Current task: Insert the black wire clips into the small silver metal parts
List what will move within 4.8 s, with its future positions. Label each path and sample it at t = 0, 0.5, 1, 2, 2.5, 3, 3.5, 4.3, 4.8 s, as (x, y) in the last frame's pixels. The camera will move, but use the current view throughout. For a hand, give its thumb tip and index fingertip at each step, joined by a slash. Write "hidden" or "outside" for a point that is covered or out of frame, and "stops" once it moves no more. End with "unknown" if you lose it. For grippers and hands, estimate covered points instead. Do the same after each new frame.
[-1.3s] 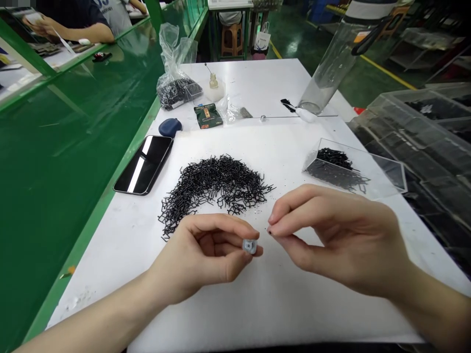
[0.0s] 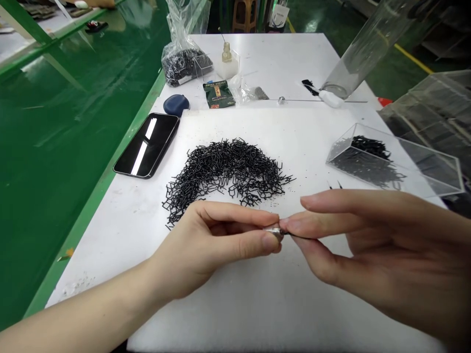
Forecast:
small silver metal part: (274, 233) (276, 233) (277, 230) (276, 229) (275, 231) (275, 233) (275, 233) (276, 226) (288, 244)
black wire clip: (293, 234) (291, 232) (289, 230) (288, 228) (291, 233) (291, 237) (292, 237) (295, 227) (387, 134)
left hand: (286, 249)/(283, 222) (284, 241)/(282, 220) (285, 240)/(283, 222) (284, 238)/(281, 218) (288, 242)/(276, 225) (288, 243)/(278, 226) (289, 243)/(280, 226) (287, 235)/(281, 220) (275, 262)/(304, 267)
right hand: (297, 231)/(303, 208) (298, 230)/(305, 217) (297, 228)/(302, 219) (299, 223)/(306, 227) (297, 229)/(307, 233) (295, 231)/(301, 237) (295, 235)/(300, 240) (285, 210)/(310, 164) (390, 134)/(403, 127)

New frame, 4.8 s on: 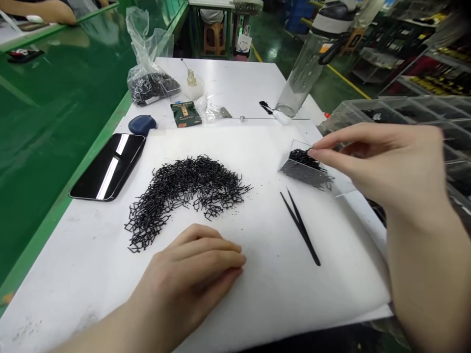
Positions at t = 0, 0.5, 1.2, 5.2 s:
small silver metal part: (232, 247) (237, 256) stops
left hand: (234, 268)/(254, 268) (173, 212)/(170, 232) (171, 188)/(188, 182) unknown
right hand: (312, 151)/(316, 146) (319, 146)/(308, 142) (228, 247)/(240, 243) (263, 184)/(263, 184)

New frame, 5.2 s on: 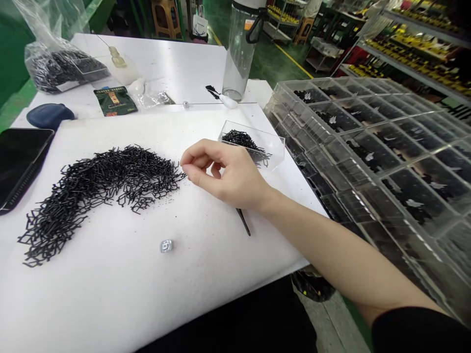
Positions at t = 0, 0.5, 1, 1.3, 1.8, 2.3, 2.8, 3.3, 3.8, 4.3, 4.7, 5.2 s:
black tweezers: (242, 218) (242, 218) (242, 218) (224, 205) (196, 162) (196, 168) (201, 175) (200, 181) (200, 178) (197, 197) (197, 196) (192, 198)
right hand: (187, 171)/(185, 171) (186, 169)/(182, 171) (227, 205)/(241, 199) (204, 200)/(206, 188) (172, 178)/(181, 183) (174, 193)/(171, 191) (182, 198)/(171, 194) (181, 199)/(176, 196) (182, 200)/(175, 194) (186, 231)/(171, 228) (186, 228)/(171, 226) (182, 225)/(175, 224)

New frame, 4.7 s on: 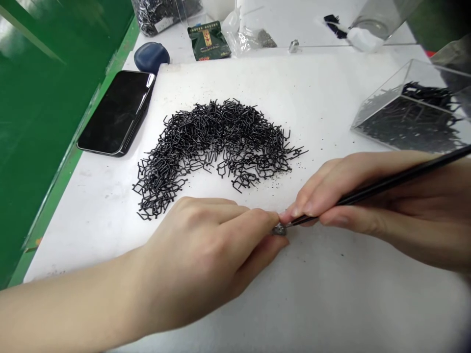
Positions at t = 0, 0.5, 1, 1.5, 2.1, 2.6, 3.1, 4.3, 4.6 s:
black tweezers: (383, 186) (374, 187) (375, 188) (370, 194) (371, 193) (374, 194) (379, 151) (369, 163) (375, 160)
left hand: (277, 234)/(264, 233) (276, 235)/(258, 240) (277, 236)/(258, 239) (278, 238)/(259, 241) (275, 234)/(260, 241) (276, 236)/(259, 239) (278, 242)/(261, 237) (261, 231)/(263, 236) (263, 231)/(260, 238)
right hand: (311, 225)/(309, 220) (318, 221)/(316, 220) (312, 224)/(307, 221) (313, 229)/(309, 225) (313, 229)/(310, 223) (313, 229)/(308, 223) (303, 180)/(303, 174) (302, 186)/(305, 185) (297, 183)/(300, 184)

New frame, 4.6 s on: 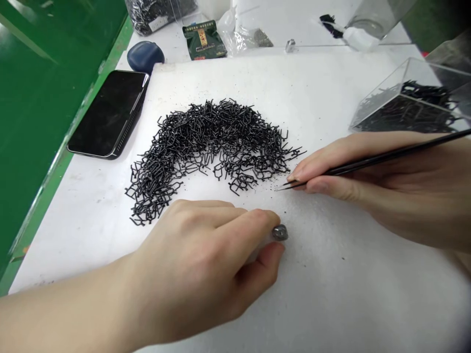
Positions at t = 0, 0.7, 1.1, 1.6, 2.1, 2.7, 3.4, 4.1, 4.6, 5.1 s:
black tweezers: (377, 160) (386, 182) (384, 189) (385, 172) (379, 165) (379, 187) (376, 189) (381, 186) (376, 188) (429, 205)
left hand: (263, 235)/(259, 241) (269, 230)/(257, 245) (273, 235)/(257, 251) (269, 231)/(261, 242) (271, 232)/(261, 241) (277, 233)/(256, 246) (288, 232)/(268, 245) (274, 232)/(260, 233) (272, 231)/(259, 237) (266, 229)/(268, 222)
right hand: (297, 185)/(300, 186) (316, 218)/(317, 218) (311, 229)/(307, 224) (306, 202)/(307, 199) (298, 190)/(298, 187) (310, 222)/(310, 222) (308, 225)/(309, 225) (308, 221)/(308, 220) (313, 219)/(315, 218) (393, 175)/(371, 180)

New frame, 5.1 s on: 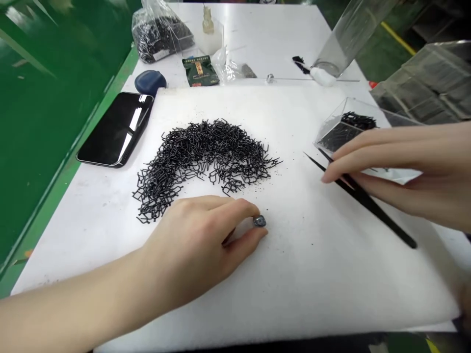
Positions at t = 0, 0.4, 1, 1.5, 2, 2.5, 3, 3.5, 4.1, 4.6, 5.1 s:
small silver metal part: (259, 222) (261, 220) (266, 225) (265, 225) (257, 222) (252, 200) (248, 196) (249, 179) (251, 179) stops
black tweezers: (363, 199) (341, 217) (341, 217) (341, 217) (341, 217) (341, 217) (341, 217) hidden hidden hidden hidden
black wire clip: hidden hidden (208, 174) (233, 132) (256, 109) (287, 149) (280, 150) (280, 170) (275, 174) (275, 178) (272, 178)
left hand: (253, 225)/(255, 219) (253, 225)/(261, 220) (260, 231)/(260, 229) (260, 233)/(262, 227) (253, 230)/(261, 227) (263, 214)/(265, 191) (264, 205)/(265, 189) (262, 193)/(252, 175) (263, 192)/(256, 171) stops
right hand: (343, 179)/(327, 183) (259, 189)/(248, 191) (212, 173)/(216, 183) (230, 130)/(234, 134) (246, 112)/(243, 111) (272, 167)/(280, 138) (278, 161)/(283, 138) (275, 180)/(274, 159) (273, 185)/(286, 135) (269, 184)/(275, 158) (272, 185)/(277, 153)

